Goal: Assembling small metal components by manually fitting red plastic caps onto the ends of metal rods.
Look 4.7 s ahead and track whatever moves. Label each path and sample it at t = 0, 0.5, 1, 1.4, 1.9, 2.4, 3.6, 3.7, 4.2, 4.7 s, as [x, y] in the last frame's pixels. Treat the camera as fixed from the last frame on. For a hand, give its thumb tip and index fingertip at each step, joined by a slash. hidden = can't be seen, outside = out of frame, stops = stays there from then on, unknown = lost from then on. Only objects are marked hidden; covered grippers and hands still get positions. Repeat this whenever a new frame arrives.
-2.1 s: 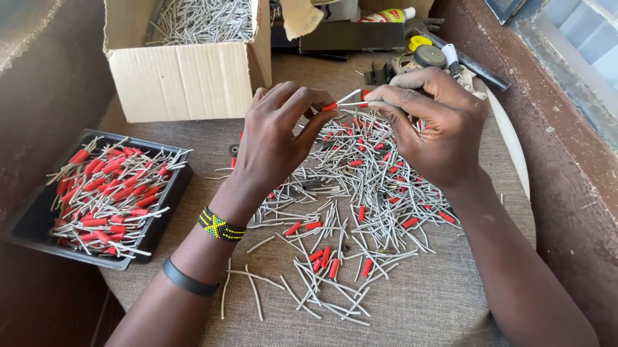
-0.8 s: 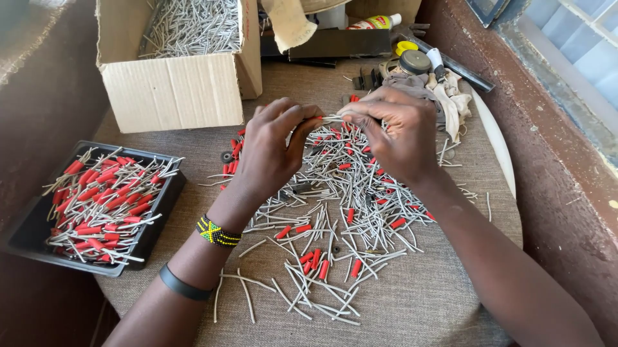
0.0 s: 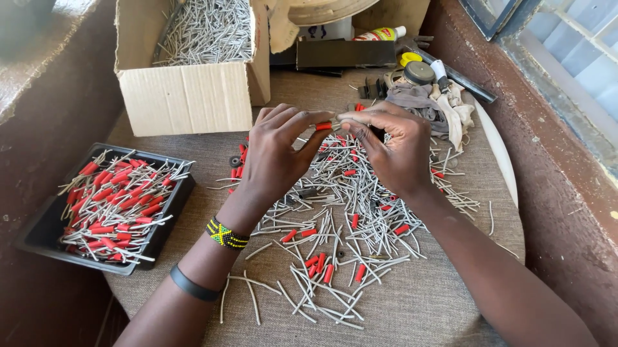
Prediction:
red cap with metal rods: [324, 126] [327, 121] [332, 123] [329, 119] [327, 115] [113, 116] hidden hidden hidden hidden
left hand: [330, 129]/[331, 119] [328, 125]/[329, 120] [329, 126]/[332, 122] [328, 123]/[328, 118] [322, 122]/[326, 117] [115, 126]/[118, 115] [90, 156]/[100, 151] [87, 160]/[95, 152] [271, 135]/[282, 135] [282, 146]/[285, 143]
right hand: [349, 119]/[341, 114] [360, 113]/[358, 108] [345, 124]/[347, 119] [348, 119]/[351, 113] [337, 120]/[337, 115] [338, 130]/[334, 131] [329, 152]/[325, 155] [331, 151]/[326, 154] [347, 133]/[340, 124] [350, 160]/[354, 134]

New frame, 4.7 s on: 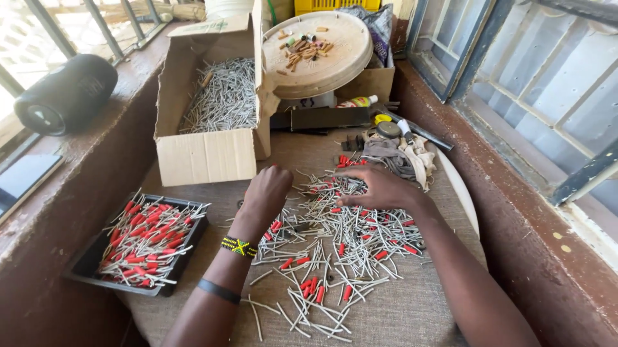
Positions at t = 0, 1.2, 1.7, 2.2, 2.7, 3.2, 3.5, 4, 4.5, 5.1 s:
red plastic cap: hidden hidden hidden [306, 165] [311, 173] [314, 179] stops
left hand: [280, 192]/[282, 190] [298, 188]/[304, 183] [298, 185]/[306, 181] [304, 171]/[309, 164] [315, 179]/[313, 174] [314, 183]/[318, 174] [316, 183]/[320, 173] [313, 185]/[316, 176] [314, 186]/[316, 177] [313, 183]/[318, 168]
right hand: [333, 198]/[338, 179] [345, 256]/[328, 214] [340, 206]/[333, 194] [338, 181]/[335, 177] [337, 176]/[332, 172] [337, 180]/[337, 191] [344, 183]/[330, 175] [347, 174]/[336, 159] [320, 211]/[324, 206] [339, 179]/[332, 173]

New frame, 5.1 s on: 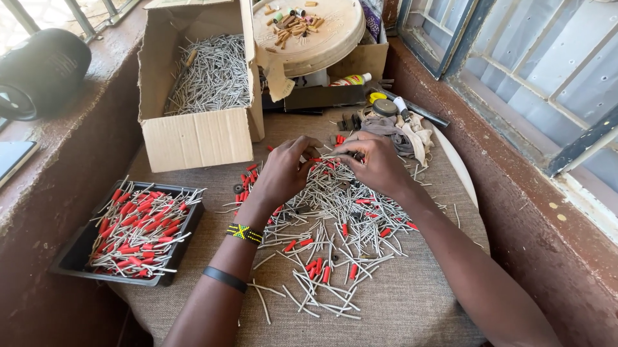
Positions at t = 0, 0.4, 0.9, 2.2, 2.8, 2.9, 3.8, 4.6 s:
red plastic cap: [315, 160] [315, 157] [323, 158] [334, 148] [323, 143] [321, 143] [327, 147] [326, 146]
thin gray metal rod: [328, 158] [328, 155] [331, 156] [327, 152] [333, 137] [331, 137] [335, 140] [332, 143]
left hand: [313, 164]/[318, 147] [312, 161]/[317, 144] [322, 160]/[324, 149] [330, 151]/[329, 139] [319, 146]/[318, 135] [319, 145]/[317, 135] [327, 146]/[328, 139] [326, 147]/[324, 142]
right hand: [339, 158]/[332, 152] [341, 158]/[335, 154] [338, 155]/[334, 151] [344, 136]/[345, 129] [346, 134]/[346, 129] [347, 134]/[346, 130] [343, 142]/[343, 142] [338, 142]/[356, 135]

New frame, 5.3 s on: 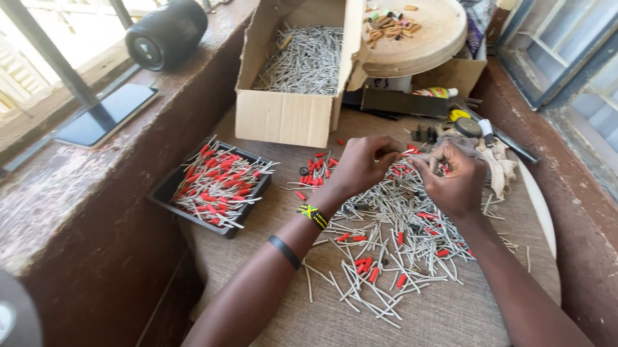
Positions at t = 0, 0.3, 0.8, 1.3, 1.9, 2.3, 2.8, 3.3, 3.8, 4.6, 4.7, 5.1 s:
red plastic cap: [403, 155] [402, 158] [403, 155] [403, 152] [403, 155] [402, 151] [407, 151] [411, 151] [406, 135] hidden hidden hidden
thin gray metal rod: [409, 155] [408, 154] [410, 154] [410, 147] [411, 152] [410, 153] [415, 151] [417, 152] [413, 133] hidden hidden hidden
left hand: [399, 155]/[405, 150] [402, 159]/[406, 155] [402, 157]/[408, 153] [405, 153]/[405, 151] [407, 156]/[407, 152] [404, 156]/[402, 141] [407, 152]/[408, 146] [407, 152]/[407, 145] [405, 137]/[408, 130] [199, 136]/[201, 131] [196, 141]/[201, 138] [256, 124]/[261, 120]
right hand: [413, 156]/[437, 175] [417, 157]/[441, 175] [412, 158]/[432, 175] [415, 157]/[429, 144] [415, 155]/[417, 149] [422, 150]/[422, 144] [416, 154]/[415, 150] [425, 147]/[421, 142] [438, 140]/[430, 143] [428, 142]/[427, 162] [428, 145]/[427, 165] [429, 146]/[426, 157]

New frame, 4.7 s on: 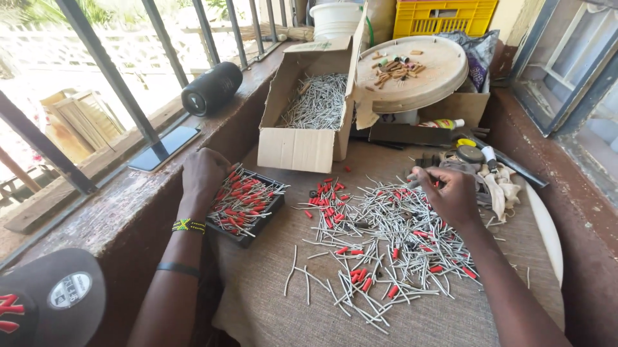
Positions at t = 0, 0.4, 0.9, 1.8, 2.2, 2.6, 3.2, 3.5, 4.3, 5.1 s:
left hand: [226, 167]/[231, 165] [273, 152]/[277, 149] [383, 203]/[398, 196] [384, 199]/[388, 198] [381, 191]/[392, 182] [379, 190]/[391, 189] [376, 195]/[391, 197] [384, 202]/[387, 204] [383, 204]/[388, 203] [386, 177]/[388, 176]
right hand: [414, 166]/[416, 184] [416, 167]/[416, 177] [444, 166]/[437, 163] [418, 181]/[417, 177] [448, 164]/[445, 158] [432, 177]/[427, 170] [416, 192]/[410, 186] [399, 214]/[405, 200] [417, 190]/[414, 183] [412, 183]/[410, 178]

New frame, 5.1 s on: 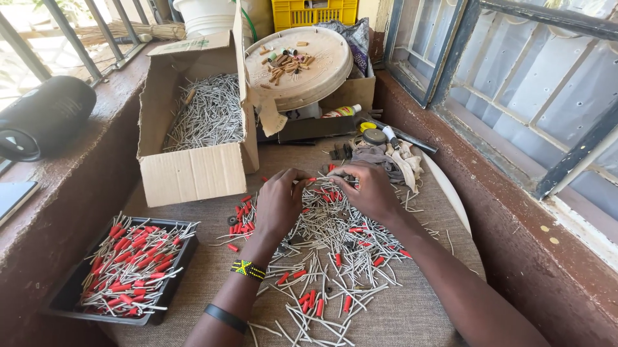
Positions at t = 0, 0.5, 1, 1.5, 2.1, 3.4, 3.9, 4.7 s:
red plastic cap: [312, 179] [315, 174] [313, 171] [311, 168] [309, 167] [324, 173] [326, 170] [329, 172]
thin gray metal rod: [324, 177] [334, 174] [329, 169] [327, 165] [316, 159] [334, 160] stops
left hand: [305, 181]/[307, 179] [310, 176]/[309, 177] [308, 173]/[309, 175] [307, 172]/[308, 172] [307, 170]/[311, 165] [321, 178]/[324, 173] [321, 175]/[325, 171] [326, 178]/[328, 172]
right hand: [333, 181]/[330, 177] [335, 179]/[325, 172] [336, 180]/[329, 166] [326, 212]/[326, 210] [332, 173]/[331, 169] [334, 168]/[332, 167] stops

